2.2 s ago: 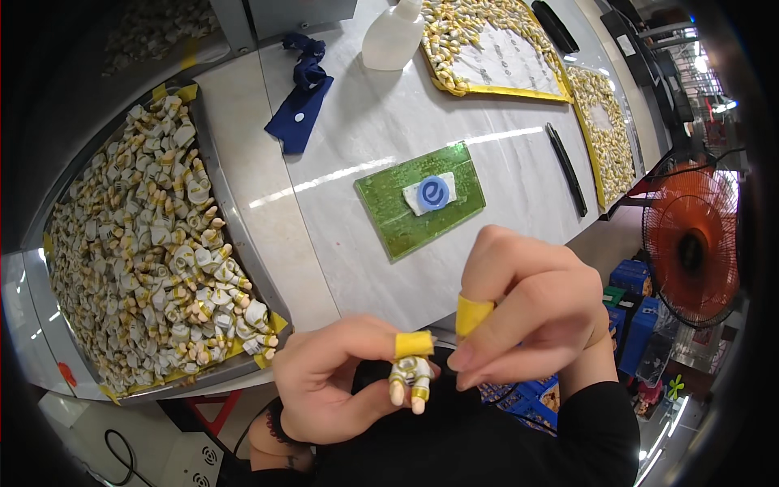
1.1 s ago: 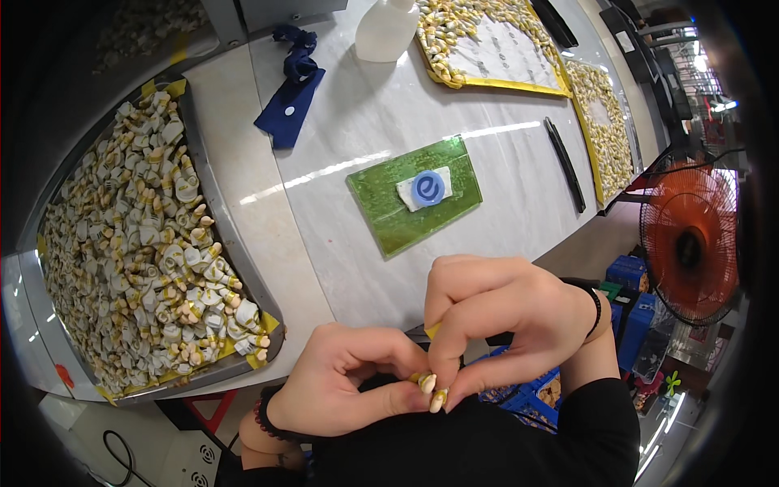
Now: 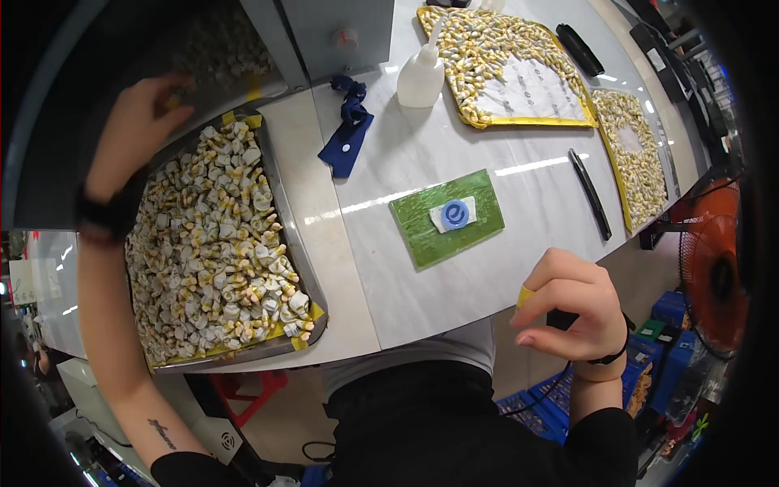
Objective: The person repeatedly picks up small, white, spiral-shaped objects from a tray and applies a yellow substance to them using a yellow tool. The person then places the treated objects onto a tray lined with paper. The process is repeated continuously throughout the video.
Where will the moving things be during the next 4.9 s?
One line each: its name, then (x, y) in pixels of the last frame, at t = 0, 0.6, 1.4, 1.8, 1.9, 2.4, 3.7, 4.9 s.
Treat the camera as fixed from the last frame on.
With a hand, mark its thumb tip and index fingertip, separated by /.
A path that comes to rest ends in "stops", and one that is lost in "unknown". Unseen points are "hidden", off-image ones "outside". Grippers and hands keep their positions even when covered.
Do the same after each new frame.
white and yellow figurine torso: hidden hidden (379, 386) (402, 372) (399, 365) (421, 346) (439, 352) (414, 348)
small white and yellow figurine arm: hidden hidden (546, 165) (522, 194) (515, 203) (466, 257) (434, 335) (424, 363)
left hand: (185, 115)/(185, 82) (156, 164)/(163, 147) (389, 422)/(396, 401) (389, 393)/(411, 350) (379, 386)/(410, 343) (390, 332)/(437, 337) (420, 345)/(451, 342) (422, 380)/(427, 321)
right hand: (517, 338)/(528, 321) (605, 110)/(611, 107) (555, 162)/(545, 148) (498, 220)/(490, 217) (490, 220)/(482, 215) (478, 254)/(472, 248) (456, 332)/(446, 323) (639, 155)/(636, 149)

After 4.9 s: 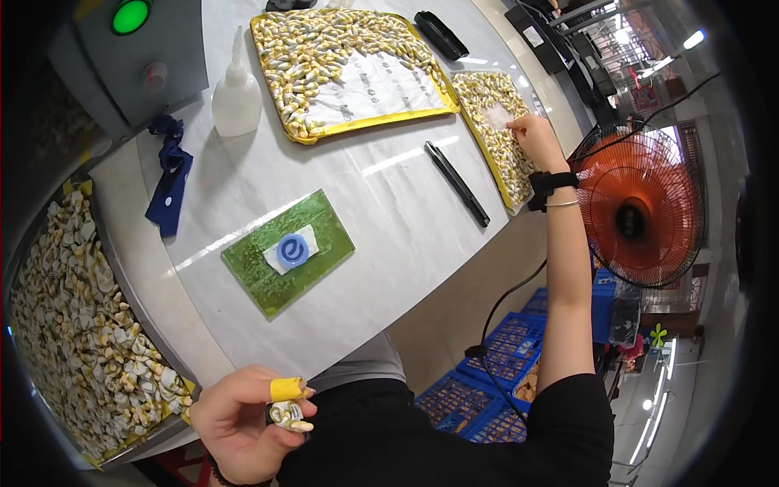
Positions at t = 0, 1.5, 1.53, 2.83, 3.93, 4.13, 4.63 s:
white and yellow figurine torso: (284, 414) (260, 419) (261, 419) (297, 430) (319, 437) (309, 428) (291, 421)
small white and yellow figurine arm: (299, 426) (280, 430) (280, 430) (326, 439) (344, 442) (338, 437) (306, 441)
small white and yellow figurine arm: hidden (427, 183) (419, 187) (311, 419) (310, 426) (307, 418) (311, 430)
left hand: (302, 447)/(290, 379) (266, 444)/(266, 393) (266, 444)/(266, 394) (343, 452)/(281, 413) (339, 436)/(298, 423) (338, 432)/(299, 407) (329, 438)/(279, 391)
right hand: (515, 130)/(511, 125) (426, 194)/(398, 182) (422, 197)/(392, 185) (330, 399)/(316, 401) (328, 424)/(323, 417) (324, 412)/(321, 410) (329, 427)/(325, 424)

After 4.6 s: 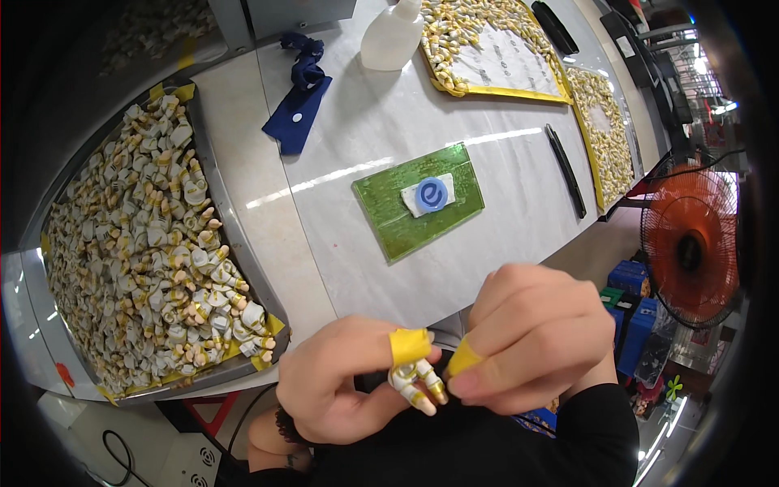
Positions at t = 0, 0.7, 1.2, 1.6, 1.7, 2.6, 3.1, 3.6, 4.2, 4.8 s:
white and yellow figurine torso: (407, 375) (427, 387) (433, 388) (436, 383) (431, 388) hidden hidden hidden hidden hidden
small white and yellow figurine arm: (419, 399) (440, 409) (443, 412) (453, 403) (448, 408) hidden hidden hidden hidden hidden
small white and yellow figurine arm: (435, 386) (449, 404) (451, 404) (459, 396) (454, 401) hidden hidden hidden hidden hidden
white and yellow figurine torso: hidden hidden hidden hidden hidden hidden hidden (423, 419) (413, 400) (368, 369)
small white and yellow figurine arm: hidden hidden hidden hidden hidden hidden hidden hidden (492, 39) (452, 193)
left hand: (443, 397)/(401, 340) (447, 408)/(428, 367) (442, 408)/(426, 368) (443, 408)/(420, 373) (429, 413)/(404, 377) (132, 61)/(127, 38) outside (428, 441)/(430, 402) (414, 420)/(423, 378) (365, 403)/(377, 342)
right hand: (459, 382)/(466, 377) (441, 381)/(451, 386) (456, 402)/(467, 388) (444, 389)/(446, 374) (444, 396)/(443, 382) (577, 272)/(583, 260) (517, 40)/(515, 25) (501, 37)/(502, 33) (507, 57)/(497, 46) (480, 196)/(474, 188)

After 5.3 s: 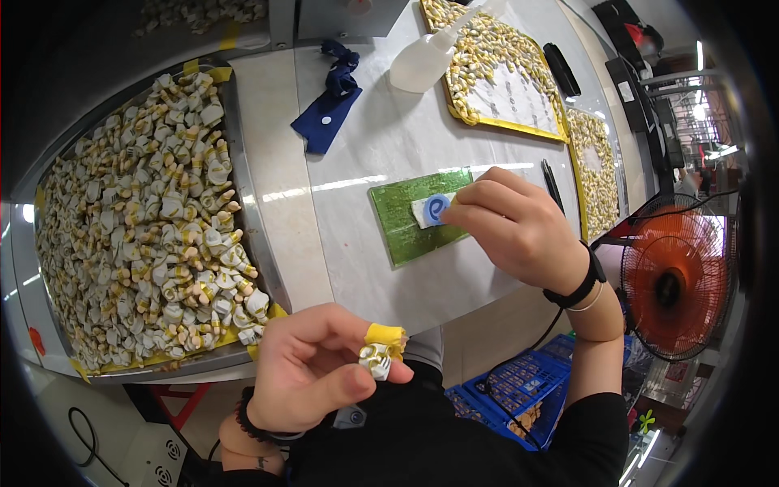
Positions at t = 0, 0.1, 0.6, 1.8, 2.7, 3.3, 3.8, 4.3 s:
white and yellow figurine torso: (375, 360) (382, 360) (403, 354) (432, 358) (422, 370) (410, 371) (395, 381) (409, 376)
small white and yellow figurine arm: (449, 252) (448, 263) (432, 338) (440, 350) (448, 385) (436, 385) (422, 395) (439, 386)
small white and yellow figurine arm: hidden hidden hidden hidden hidden (578, 162) (552, 209) (483, 303)
left hand: (364, 384)/(385, 338) (363, 379)/(387, 339) (374, 338)/(410, 349) (420, 361)/(438, 345) (432, 396)/(419, 344) (425, 396)/(409, 345) (412, 407)/(395, 356) (428, 395)/(395, 346)
right hand: (475, 226)/(461, 214) (471, 225)/(457, 214) (465, 308)/(455, 317) (462, 346)/(468, 322) (596, 178)/(597, 176) (583, 165)/(581, 148) (472, 217)/(466, 213) (478, 296)/(487, 285)

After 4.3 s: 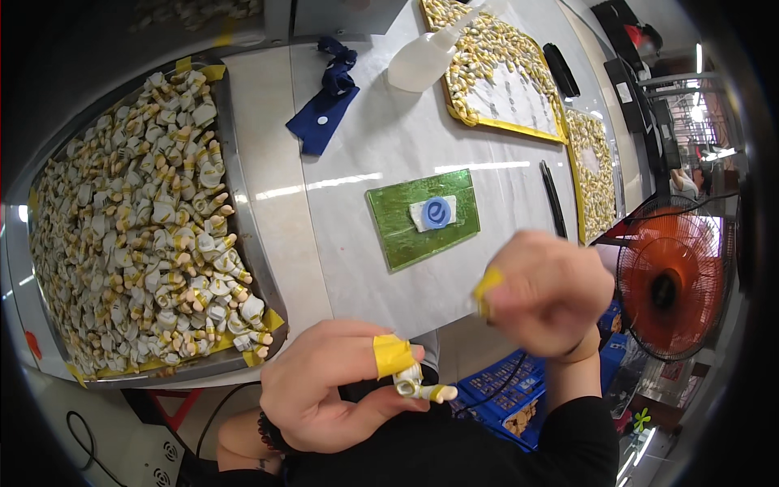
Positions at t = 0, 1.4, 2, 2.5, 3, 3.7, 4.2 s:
white and yellow figurine torso: (408, 384) (419, 376) (425, 391) hidden hidden hidden hidden
small white and yellow figurine arm: (438, 393) (411, 395) (437, 402) hidden hidden hidden hidden
small white and yellow figurine arm: (482, 309) (432, 398) (443, 412) hidden hidden hidden hidden
small white and yellow figurine arm: hidden hidden hidden hidden hidden (472, 71) (453, 215)
left hand: (426, 401)/(393, 354) (438, 410)/(418, 353) (430, 413)/(425, 386) (69, 230)/(68, 164) (201, 25)/outside outside (393, 457)/(408, 404)
right hand: (477, 301)/(487, 292) (462, 397)/(468, 380) (439, 420)/(442, 388) (504, 372)/(504, 334) (539, 319)/(552, 305) (482, 70)/(476, 62) (485, 219)/(475, 207)

